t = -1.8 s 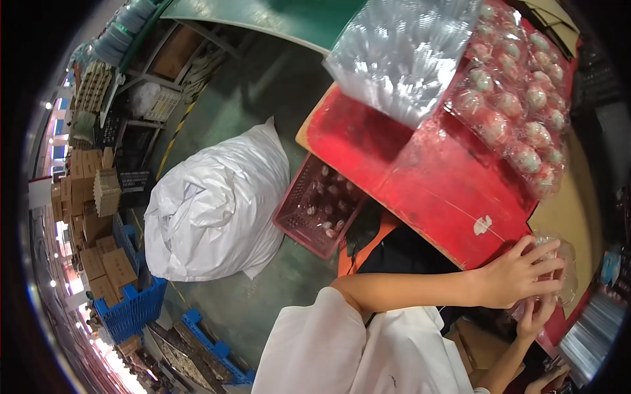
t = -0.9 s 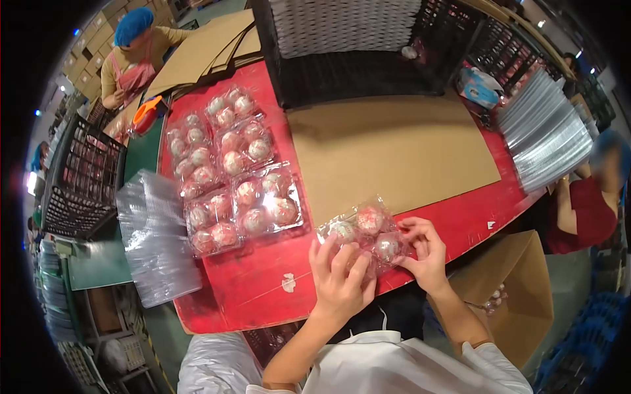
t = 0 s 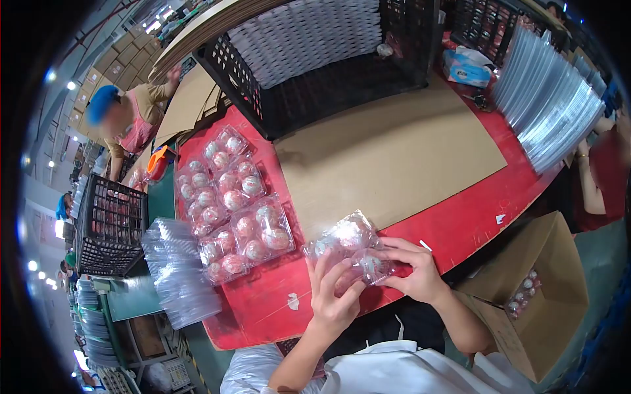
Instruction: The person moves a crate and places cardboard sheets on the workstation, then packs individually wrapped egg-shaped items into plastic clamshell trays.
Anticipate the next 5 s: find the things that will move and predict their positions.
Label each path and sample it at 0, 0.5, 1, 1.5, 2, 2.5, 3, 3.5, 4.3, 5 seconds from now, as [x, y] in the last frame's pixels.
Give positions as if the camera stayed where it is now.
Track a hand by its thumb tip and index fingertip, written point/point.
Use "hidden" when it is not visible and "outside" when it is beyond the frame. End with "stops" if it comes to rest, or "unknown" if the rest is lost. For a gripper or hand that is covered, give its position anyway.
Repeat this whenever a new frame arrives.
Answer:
clear clamshell tray of four wrapped eggs: [349, 253] [347, 254] [348, 253] [351, 252] [355, 275] [355, 277] [342, 285] [345, 286] [346, 267] [245, 248]
left hand: [353, 285]/[360, 284] [356, 292]/[359, 285] [355, 287]/[360, 283] [351, 291]/[360, 281] [325, 280]/[329, 286] [324, 284]/[325, 291] [312, 290]/[314, 293] [317, 293]/[315, 295] [323, 323]/[299, 275] [246, 333]/[209, 276]
right hand: [379, 278]/[380, 246] [384, 278]/[382, 256] [392, 269]/[387, 239] [400, 261]/[390, 237] [384, 261]/[381, 237] [383, 263]/[384, 234] [383, 278]/[377, 256] [377, 273]/[379, 247] [378, 255]/[379, 239] [264, 291]/[248, 228]

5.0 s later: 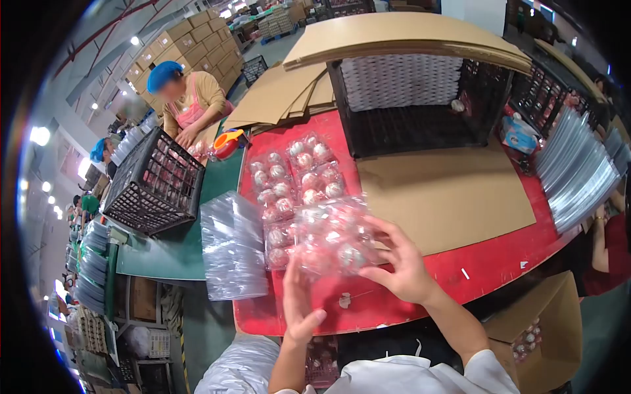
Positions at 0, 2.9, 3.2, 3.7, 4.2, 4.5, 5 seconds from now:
clear clamshell tray of four wrapped eggs: [333, 239] [297, 230] stops
egg-shaped item in pink wrapper: [457, 105] [454, 107] [430, 124] [418, 193] stops
stack of cardboard sheets: [406, 39] [406, 39] [406, 39] [406, 39] [446, 26] [442, 29] outside
left hand: [325, 310]/[293, 255] [329, 309]/[331, 297] [331, 315]/[333, 299] [347, 315]/[352, 304] [408, 66]/[420, 19] [391, 42]/[403, 21] [281, 2]/outside
right hand: [360, 274]/[364, 219] [467, 114]/[462, 102] [447, 126]/[437, 116] [428, 175]/[427, 170] [433, 176]/[431, 172] stops

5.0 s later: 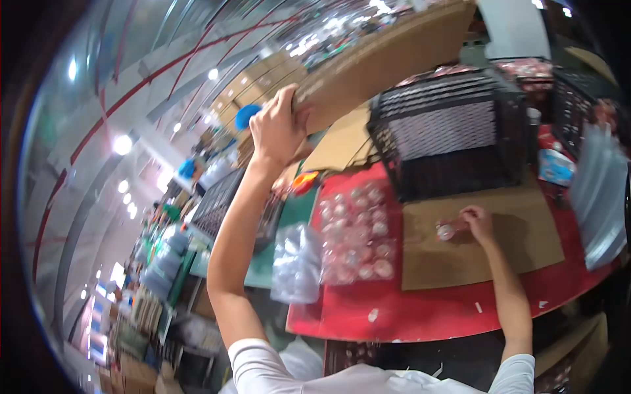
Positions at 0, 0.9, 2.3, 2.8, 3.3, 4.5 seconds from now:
stack of cardboard sheets: [385, 59] [133, 316] hidden hidden [278, 382] [278, 382]
black plastic crate with white liner: [449, 138] [449, 138] [449, 138] [434, 133] [412, 127] outside
left hand: [310, 109]/[295, 89] [113, 342]/[99, 336] unknown
right hand: [465, 214]/[462, 214] [474, 205]/[472, 203] unknown

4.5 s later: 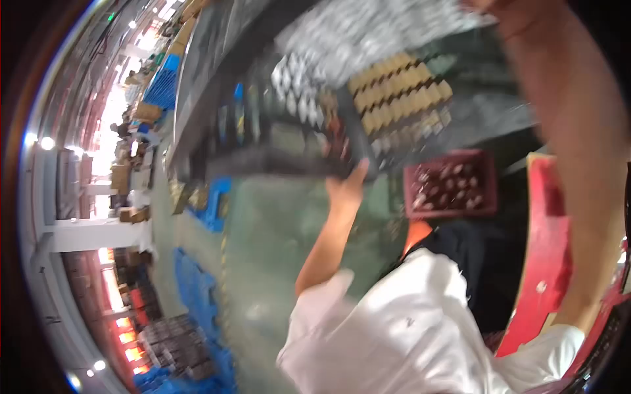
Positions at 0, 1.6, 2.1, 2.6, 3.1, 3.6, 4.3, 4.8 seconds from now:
black plastic crate with white liner: [340, 84] [343, 247] [334, 234] [334, 223] hidden hidden hidden hidden
left hand: [362, 165]/[331, 132] [363, 242]/[366, 240] [359, 242]/[367, 241] [370, 245]/[367, 246] [457, 234]/[455, 233] [433, 204]/[434, 205] [518, 356]/[519, 351] [611, 295]/[615, 288]
right hand: [555, 28]/[539, 27] [469, 240]/[468, 224] [467, 255]/[469, 237] [462, 292]/[469, 278] [476, 314]/[484, 301] [530, 374]/[538, 369] [561, 349]/[562, 352] [562, 355]/[559, 357]

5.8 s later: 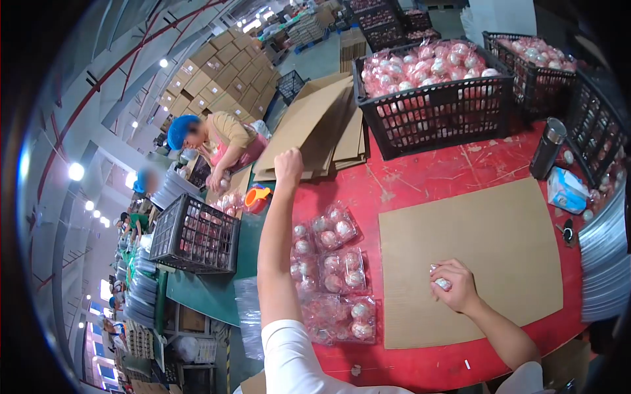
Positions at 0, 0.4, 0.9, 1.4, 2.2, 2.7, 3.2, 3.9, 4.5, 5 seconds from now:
egg-shaped item in pink wrapper: [443, 283] [442, 285] [432, 301] [509, 304] [542, 254] [540, 286] [451, 308] [376, 282] stops
single cardboard sheet: [308, 126] [252, 66] [324, 39] [359, 164] [386, 319] outside outside [347, 386] outside [479, 367]
left hand: [294, 154]/[294, 156] [215, 103]/[209, 96] [109, 223]/[109, 192] [171, 335]/[165, 314] [200, 375]/[202, 368] [234, 393]/[239, 385] outside outside outside [410, 392]/[419, 362]
right hand: [434, 285]/[436, 280] [434, 288]/[438, 284] [427, 316]/[433, 300] [500, 321]/[503, 302] [541, 266]/[548, 248] [536, 299]/[543, 279] [452, 323]/[452, 301] [429, 263]/[414, 246] outside/[540, 382] [485, 330]/[498, 323]

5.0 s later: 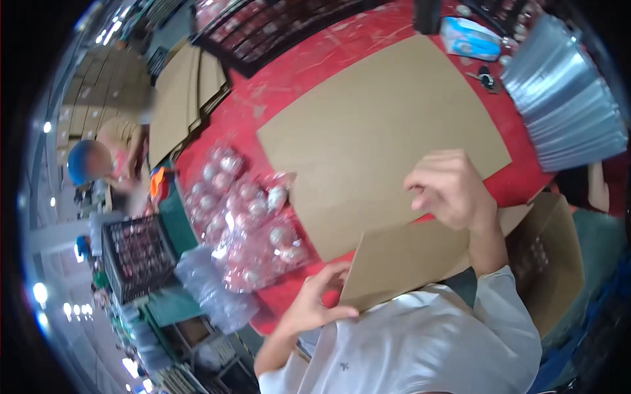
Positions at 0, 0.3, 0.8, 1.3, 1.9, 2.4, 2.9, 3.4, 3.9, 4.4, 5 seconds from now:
single cardboard sheet: [419, 256] [415, 280] [387, 329] [405, 297] [405, 332] [409, 335] [400, 178] [359, 50] [354, 45] [303, 42] [313, 38]
black crate full of wrapped eggs: [271, 25] [271, 25] [271, 25] outside [264, 6] [263, 3] [257, 0] [242, 2] outside [278, 5] [266, 11]
left hand: [361, 305]/[354, 268] [337, 311]/[337, 303] [249, 57]/[230, 22] [241, 13]/[229, 5] [250, 21]/[244, 16] [251, 18]/[247, 17] [266, 27]/[264, 28] [276, 58]/[269, 52] [305, 70]/[301, 61] [305, 87]/[303, 76] [313, 104]/[328, 83]
right hand: [404, 206]/[421, 192] [450, 269]/[476, 228] [409, 307]/[464, 284] [418, 272]/[466, 261] [430, 305]/[478, 285] [552, 237]/[563, 244] outside/[402, 16] outside outside unknown

